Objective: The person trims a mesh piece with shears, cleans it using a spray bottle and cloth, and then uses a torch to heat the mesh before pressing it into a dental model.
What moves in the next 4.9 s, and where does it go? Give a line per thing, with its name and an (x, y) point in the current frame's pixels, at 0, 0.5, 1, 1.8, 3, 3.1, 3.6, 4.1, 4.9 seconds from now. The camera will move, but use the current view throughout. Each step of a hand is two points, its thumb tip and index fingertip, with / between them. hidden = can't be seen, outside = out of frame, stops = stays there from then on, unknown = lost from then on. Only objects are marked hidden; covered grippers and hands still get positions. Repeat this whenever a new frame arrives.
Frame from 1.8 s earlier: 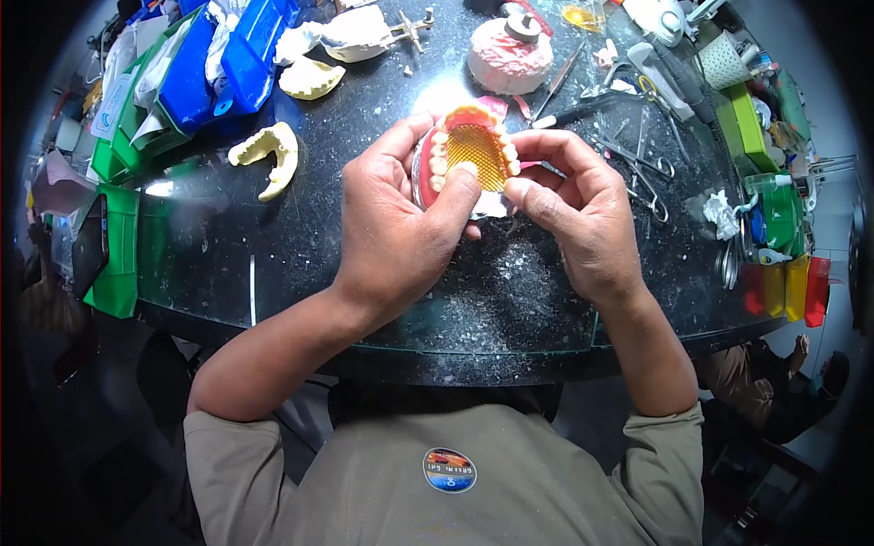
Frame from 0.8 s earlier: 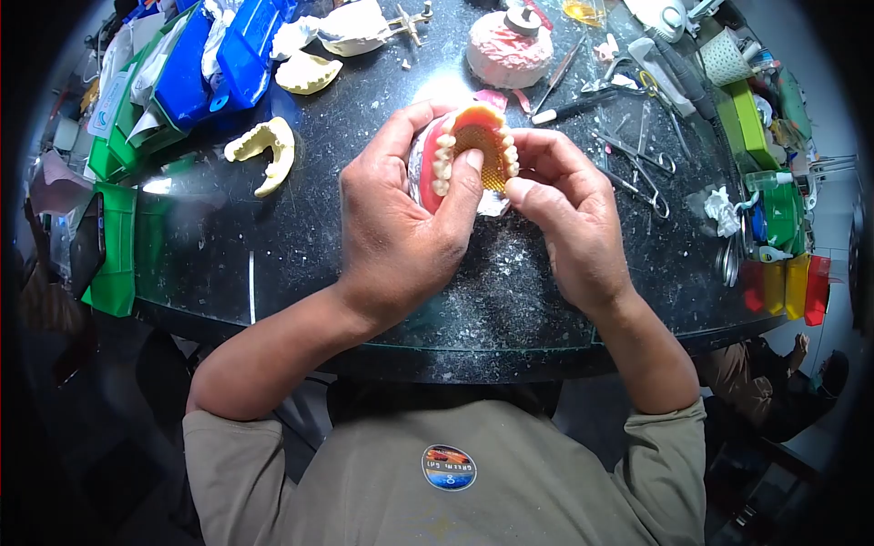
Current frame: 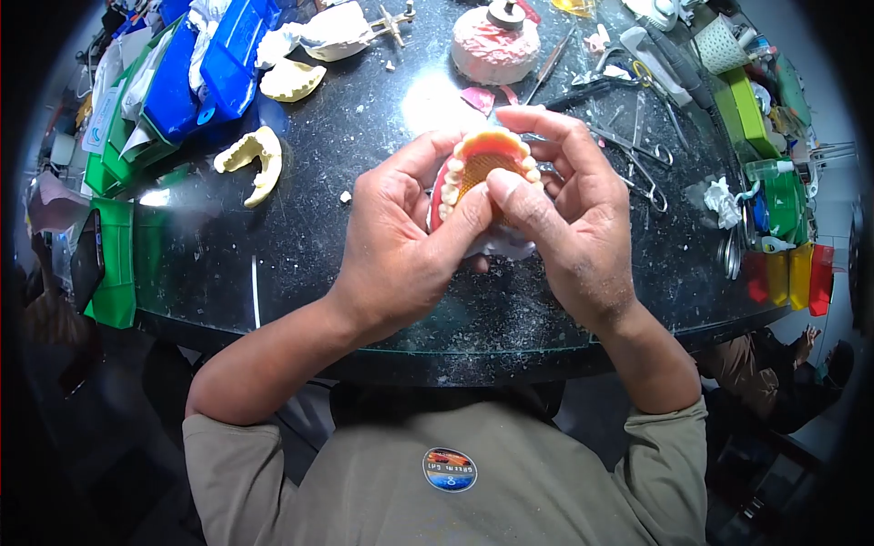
denture on white plaster model: (485, 184) (499, 200) (502, 203) (505, 217) (520, 195) (518, 195) (527, 202) (536, 198) (538, 197)
gold metal mesh piece: (486, 175) (506, 223) (512, 228) (509, 212) (517, 200) (515, 200) (526, 207) (532, 200) (535, 199)
left hand: (506, 188)/(498, 144) (502, 211)/(505, 148) (505, 214)/(510, 148) (515, 224)/(523, 164) (513, 213)/(506, 133) (509, 220)/(502, 138) (518, 223)/(512, 141) (487, 167)/(514, 139) (468, 142)/(516, 136)
right hand: (502, 186)/(510, 119) (506, 184)/(493, 134) (508, 185)/(497, 132) (542, 216)/(504, 139) (536, 172)/(516, 135) (530, 176)/(513, 135) (538, 180)/(523, 139) (544, 180)/(527, 134) (545, 174)/(529, 133)

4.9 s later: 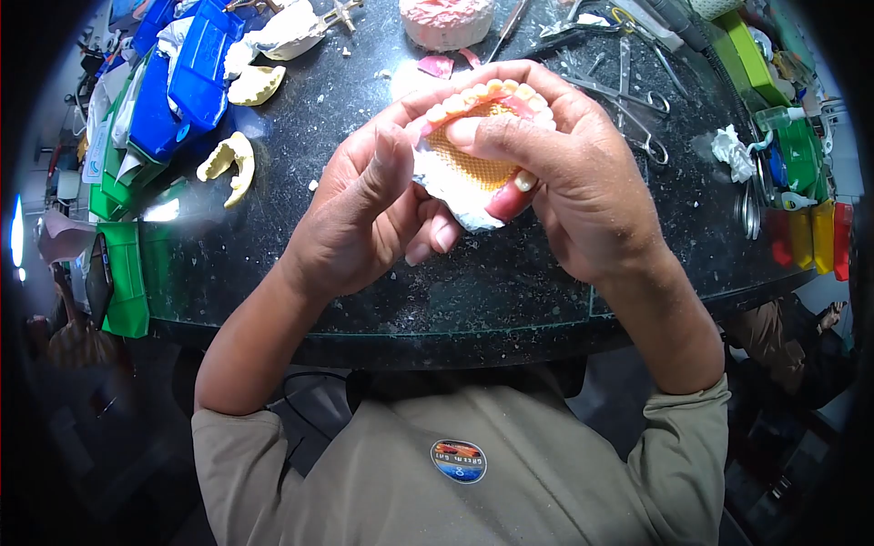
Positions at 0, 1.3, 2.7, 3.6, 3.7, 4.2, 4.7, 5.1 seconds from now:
left hand: (370, 106)/(461, 94) (391, 120)/(464, 96) (387, 118)/(458, 92) (380, 116)/(456, 92) (380, 113)/(457, 94) (388, 124)/(461, 93) (375, 107)/(461, 92) (383, 111)/(463, 95)
right hand: (475, 124)/(464, 87) (453, 155)/(465, 96) (482, 136)/(463, 88) (477, 126)/(458, 85) (479, 134)/(461, 86) (461, 152)/(465, 95) (479, 123)/(459, 81) (477, 121)/(460, 83)

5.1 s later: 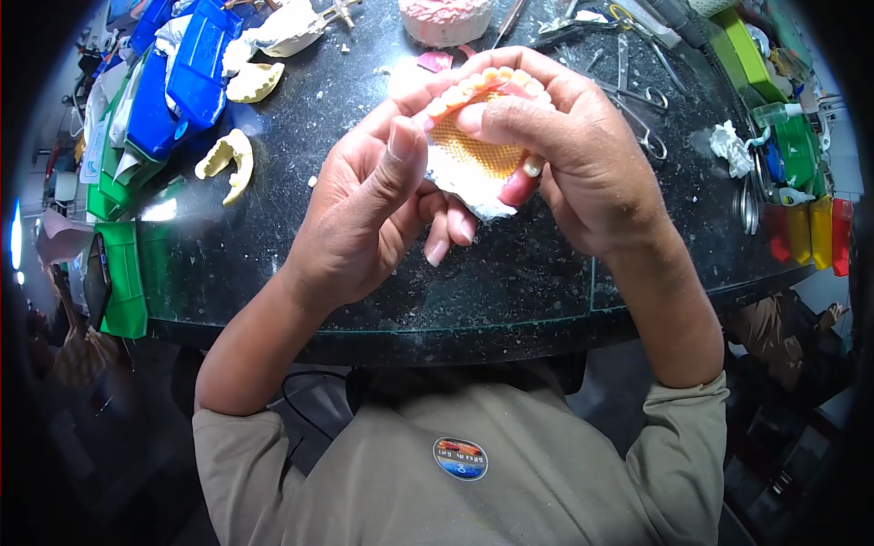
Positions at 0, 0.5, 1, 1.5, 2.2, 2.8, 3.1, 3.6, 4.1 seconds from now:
denture on white plaster model: (485, 142) (483, 140) (479, 137) (480, 134) (429, 72) (411, 100) (421, 125) (409, 129) (417, 132)
gold metal mesh piece: (481, 142) (479, 140) (476, 136) (478, 136) (447, 69) (424, 110) (427, 115) (429, 118) (419, 134)
left hand: (385, 102)/(463, 90) (382, 106)/(456, 86) (392, 114)/(451, 81) (401, 125)/(450, 78) (401, 119)/(398, 53) (445, 145)/(426, 98) (449, 159)/(436, 112) (449, 169)/(432, 118) (450, 164)/(431, 125)
right hand: (479, 113)/(461, 77) (479, 105)/(457, 72) (480, 100)/(456, 72) (485, 101)/(459, 75) (513, 77)/(490, 58) (482, 121)/(461, 65) (427, 131)/(422, 74) (422, 128)/(411, 84) (432, 125)/(420, 82)

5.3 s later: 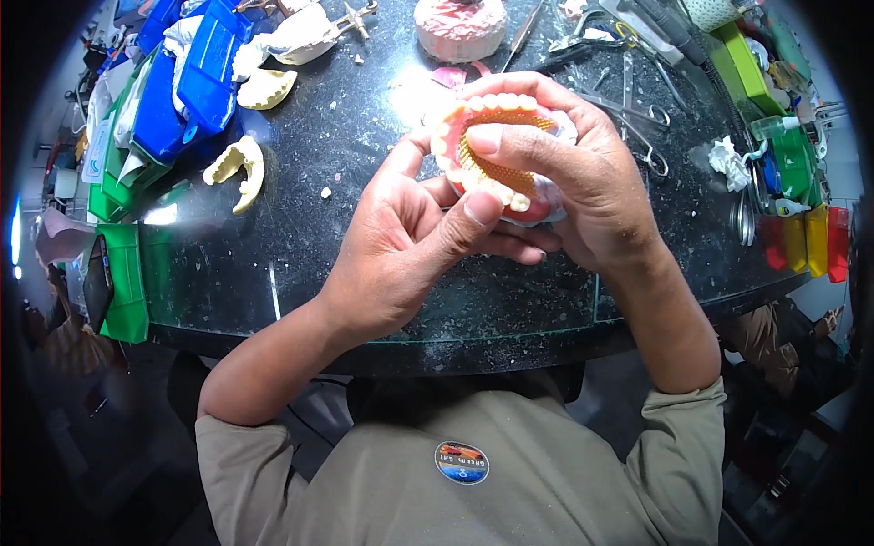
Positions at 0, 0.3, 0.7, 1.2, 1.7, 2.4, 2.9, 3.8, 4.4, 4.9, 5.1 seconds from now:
denture on white plaster model: (497, 156) (481, 137) (470, 129) (402, 115) (324, 105) stops
gold metal mesh piece: (497, 153) (478, 125) (472, 120) (526, 90) (478, 125) (360, 79) (384, 102) (444, 138) (437, 148) (567, 157) (701, 182)
small clear spray bottle: (773, 128) (773, 128) (773, 128) (773, 128) (773, 128) (773, 128) (773, 128) (773, 128) (777, 101) (702, 232) (767, 258)
left hand: (476, 178)/(517, 179) (454, 166)/(503, 161) (463, 160)/(440, 96) (384, 127)/(392, 92) (447, 182)/(412, 68) (322, 128)/(377, 61) (327, 124)/(391, 75) (385, 134)/(444, 116) (432, 158)/(459, 135) (561, 162)/(552, 176) (704, 182)/(679, 197)
right hand: (489, 138)/(471, 94) (527, 111)/(517, 46) (530, 114)/(535, 91) (578, 89)/(590, 85) (515, 108)/(522, 113) (578, 105)/(552, 104) (647, 74)/(627, 84) (784, 181)/(794, 174) (792, 96)/(751, 56) (751, 135)/(688, 236) (800, 235)/(734, 245)

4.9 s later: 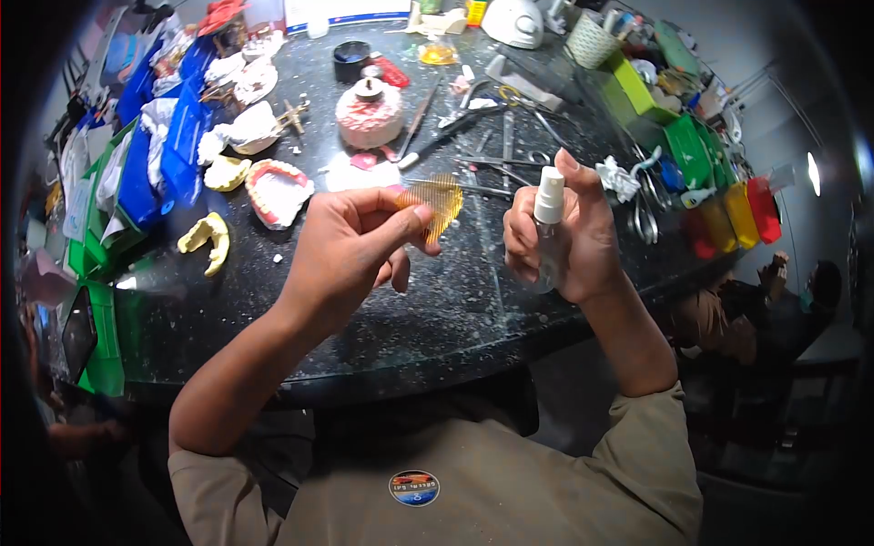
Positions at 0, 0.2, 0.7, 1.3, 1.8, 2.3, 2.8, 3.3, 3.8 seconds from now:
gold metal mesh piece: (434, 205) (536, 195) (639, 236) (639, 252) (641, 257) (618, 240) (598, 236) (590, 231) (594, 263)
small clear spray bottle: (548, 229) (620, 231) (665, 259) (670, 259) (680, 254) (662, 148) (641, 142) stops
crumpled white cloth: (617, 179) (617, 179) (617, 179) (617, 179) (617, 179) (617, 179) (617, 179) (617, 179) (589, 224)
left hand: (428, 208)/(429, 220) (534, 193)/(526, 211) (638, 235)/(618, 250) (638, 249)/(621, 262) (641, 257)/(625, 265) (615, 234)/(604, 249) (591, 228)/(585, 246) (581, 224)/(577, 246) (587, 256)/(577, 275)
right hand: (574, 146)/(539, 236) (642, 200)/(595, 234) (660, 238)/(657, 258) (663, 234)/(660, 259) (664, 233)/(660, 250) (661, 132)/(650, 125) (629, 143)/(653, 131) (631, 159)/(642, 156) (601, 230)/(604, 220)

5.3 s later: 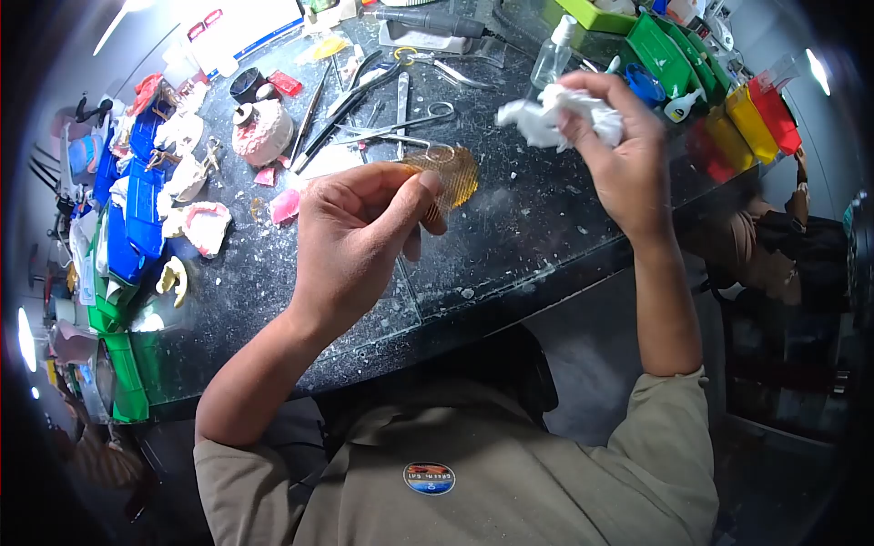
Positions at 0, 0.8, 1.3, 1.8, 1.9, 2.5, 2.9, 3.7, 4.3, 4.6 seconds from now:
gold metal mesh piece: (447, 177) (445, 101) (450, 99) (451, 102) (450, 100) (452, 113) (463, 89) (527, 86) (542, 82) (547, 76)
small clear spray bottle: (553, 55) (537, 100) (523, 106) (558, 88) (570, 98) (497, 110) (555, 143) (585, 161) (595, 164) (595, 173)
crumpled white cloth: (560, 119) (536, 167) stops
left hand: (430, 179)/(441, 190) (444, 110)/(431, 116) (449, 105)/(434, 118) (445, 111)/(434, 117) (446, 110)/(435, 117) (443, 119)/(438, 122) (443, 93)/(434, 94) (510, 86)/(499, 81) (522, 83)/(516, 71) (526, 71)/(527, 56)
right hand: (555, 118)/(554, 93) (527, 50)/(529, 121) (494, 65)/(517, 108) (544, 84)/(571, 52) (567, 101)/(598, 70) (499, 121)/(506, 90) (554, 78)/(539, 158) (587, 85)/(554, 163) (599, 92)/(564, 165) (609, 95)/(561, 178)

